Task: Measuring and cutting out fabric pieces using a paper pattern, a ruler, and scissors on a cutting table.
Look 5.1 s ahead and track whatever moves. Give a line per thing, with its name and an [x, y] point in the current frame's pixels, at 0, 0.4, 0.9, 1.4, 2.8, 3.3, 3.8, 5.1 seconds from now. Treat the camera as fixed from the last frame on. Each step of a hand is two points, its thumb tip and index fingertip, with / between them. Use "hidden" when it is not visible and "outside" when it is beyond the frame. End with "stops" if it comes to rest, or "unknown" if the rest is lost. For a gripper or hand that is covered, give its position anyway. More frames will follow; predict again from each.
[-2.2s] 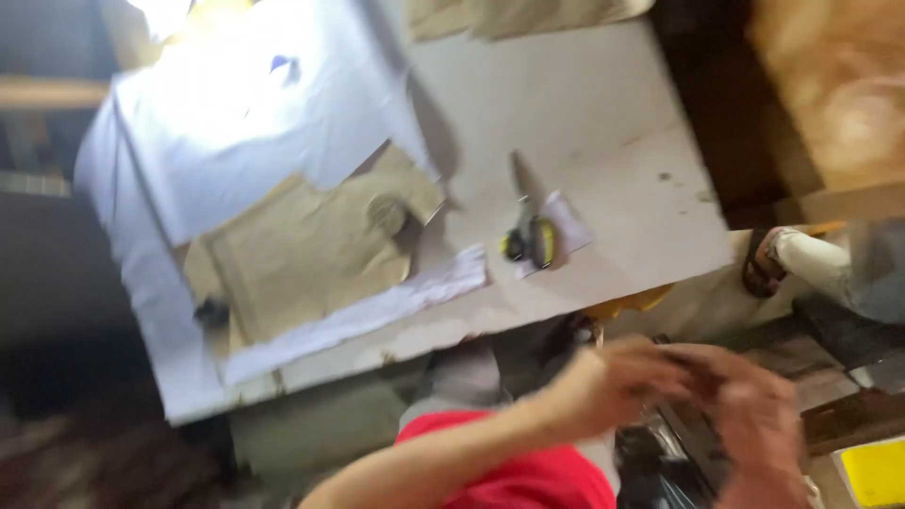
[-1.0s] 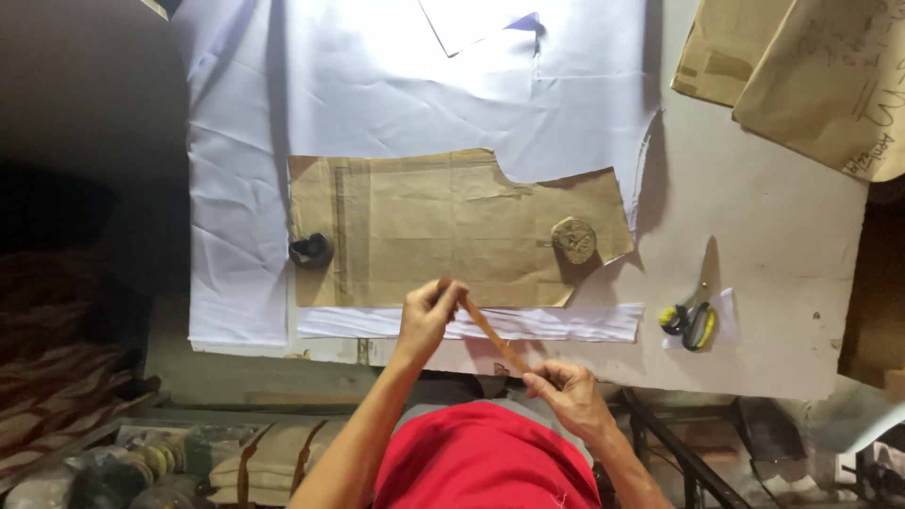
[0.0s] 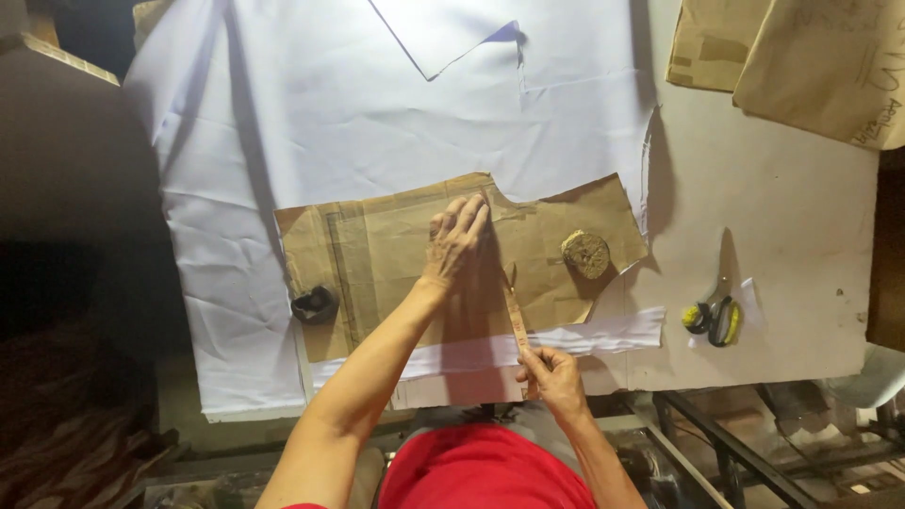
left hand: [476, 230]/[485, 206] [471, 210]/[489, 186] [490, 207]/[486, 169] [512, 213]/[490, 170] [494, 198]/[476, 187] [499, 190]/[475, 177] [498, 190]/[475, 179] [504, 345]/[504, 368]
right hand: [522, 351]/[520, 365] [523, 352]/[521, 365] [525, 350]/[528, 372] [533, 350]/[533, 361] [528, 346]/[531, 365] [526, 348]/[525, 371] [526, 350]/[524, 373] [521, 380]/[521, 389]

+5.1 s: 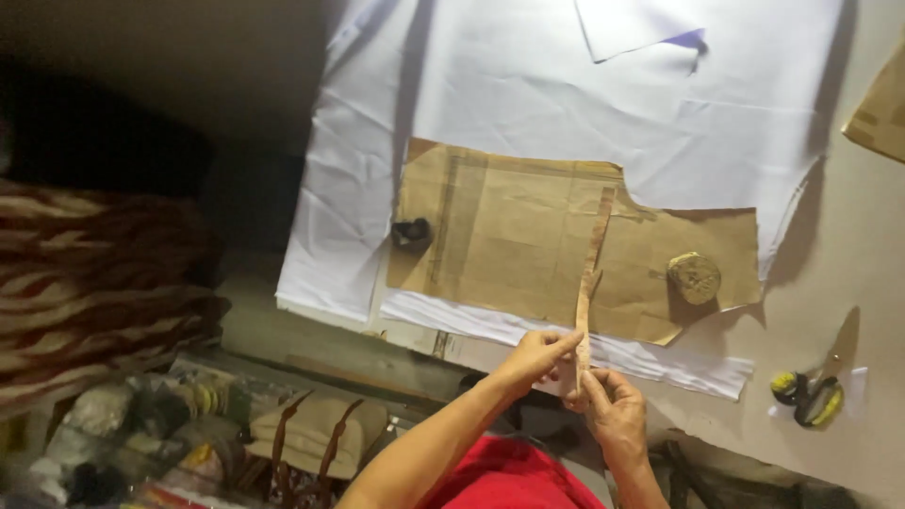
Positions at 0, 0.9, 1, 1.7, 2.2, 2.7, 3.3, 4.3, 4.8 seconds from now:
orange measuring tape: [587, 287] [586, 360] [587, 355] [609, 346] [604, 345] [536, 303] [508, 261] [567, 360] [504, 294]
left hand: [581, 332]/[570, 356] [576, 327]/[571, 340] [579, 322]/[572, 333] [600, 318]/[603, 314] [584, 293]/[581, 300] [509, 241]/[509, 246] [470, 131]/[471, 136] [557, 355]/[584, 347] [491, 193]/[512, 208]
right hand: [584, 373]/[580, 383] [611, 446]/[613, 465] [613, 447]/[613, 463] [638, 443]/[639, 461] [657, 445]/[653, 459] [585, 412]/[589, 434] [577, 461]/[571, 470] [551, 380]/[566, 362] [489, 393]/[493, 406]

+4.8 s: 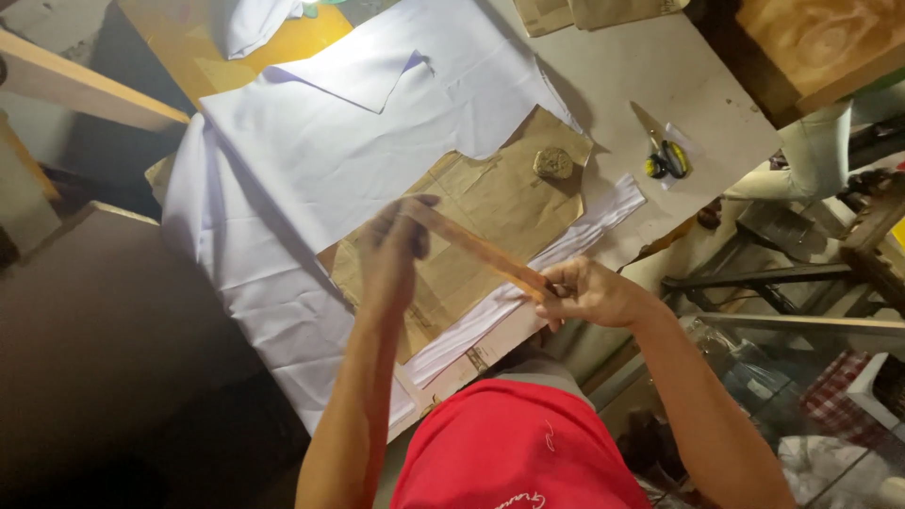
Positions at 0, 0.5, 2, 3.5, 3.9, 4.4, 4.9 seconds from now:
orange measuring tape: [478, 247] [493, 285] [446, 278] [446, 284] [507, 301] [499, 304] [494, 307]
left hand: [414, 200]/[432, 201] [502, 283]/[508, 290] [496, 295]/[499, 298] [494, 303]/[499, 291] [434, 268]/[442, 266] [350, 258]/[347, 261] [309, 258]/[326, 266]
right hand: [533, 311]/[543, 315] [509, 323]/[524, 331] [514, 314]/[513, 325] [526, 322]/[522, 322] [598, 324]/[599, 331] [642, 342]/[639, 351] [642, 343]/[638, 350]

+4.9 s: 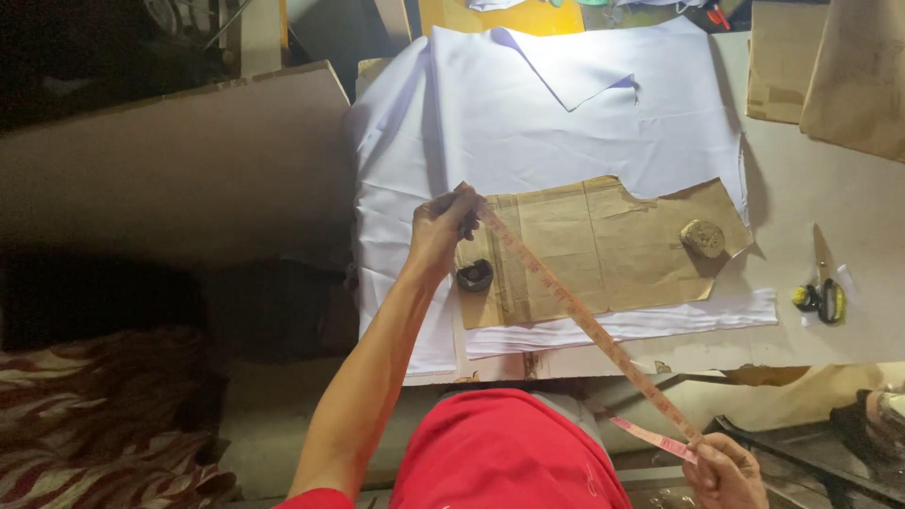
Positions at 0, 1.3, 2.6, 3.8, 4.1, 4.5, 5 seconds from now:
orange measuring tape: [591, 327] [609, 325] [593, 287] [583, 290] [562, 254] stops
left hand: [474, 191]/[482, 205] [594, 272]/[609, 296] [581, 260]/[586, 272] [587, 278]/[585, 279] [600, 303]/[599, 304] [586, 283]/[591, 277] [585, 290]/[592, 274]
right hand: [704, 447]/[695, 452] [610, 294]/[615, 306] [589, 311]/[596, 323] [582, 333]/[587, 342] [595, 338]/[597, 346] [595, 340]/[594, 346] [600, 344]/[595, 337]

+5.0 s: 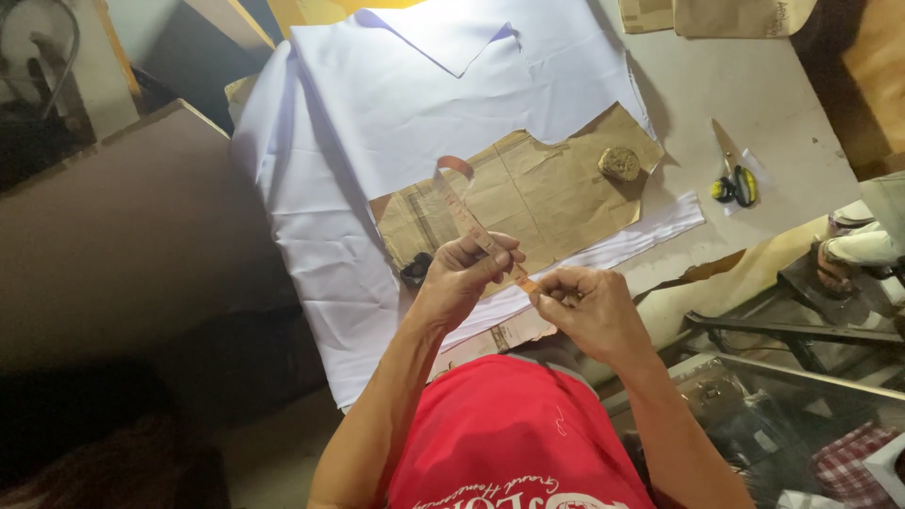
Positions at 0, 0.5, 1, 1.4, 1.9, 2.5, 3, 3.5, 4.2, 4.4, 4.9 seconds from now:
orange measuring tape: [475, 230] [470, 232] [433, 313] [412, 292] [413, 278] [438, 254] [428, 235] [423, 232] [423, 276] [422, 274] [414, 277]
black pattern weight: [416, 269] [416, 269] [416, 269] [416, 269] [416, 269] [423, 262] [461, 247] [475, 232] stops
left hand: [511, 259]/[514, 241] [514, 265]/[513, 252] [416, 288]/[415, 292] [385, 254]/[381, 260] [388, 232]/[387, 226] [430, 284]/[415, 252] [468, 274]/[450, 236] [455, 247]/[436, 237] [418, 247]/[410, 258] [414, 242]/[408, 247] [407, 239]/[406, 236]
right hand: [540, 306]/[534, 301] [520, 295]/[521, 284] [483, 339]/[483, 349] [451, 323]/[455, 333] [432, 306]/[434, 309] [456, 286]/[457, 290] [465, 292]/[468, 294] [455, 292]/[456, 296] [438, 307]/[442, 312] [436, 305]/[439, 308] [433, 314]/[435, 320]

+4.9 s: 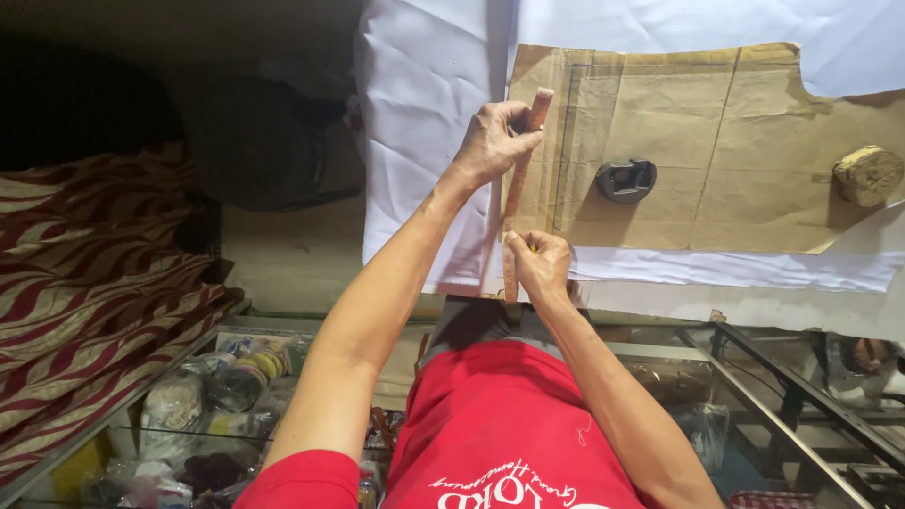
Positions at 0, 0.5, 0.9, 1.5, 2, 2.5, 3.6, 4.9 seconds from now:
orange measuring tape: [516, 188] [514, 183] [507, 186] [506, 191] [506, 199] [502, 198] [500, 192] [539, 225]
small yellow marking pencil: [533, 246] [530, 242] hidden hidden hidden [516, 70] [511, 71] [555, 193]
left hand: [539, 139]/[539, 134] [536, 109]/[526, 115] [514, 94]/[515, 90] [511, 88]/[503, 87] [493, 87]/[504, 95] [503, 94]/[510, 85] [506, 92]/[511, 82] [511, 210]/[515, 210]
right hand: [511, 238]/[510, 245] [511, 232]/[514, 250] [509, 234]/[513, 244] [510, 238]/[512, 248] [552, 222]/[546, 238] [528, 74]/[524, 69] [520, 68]/[517, 70] [527, 192]/[564, 215]

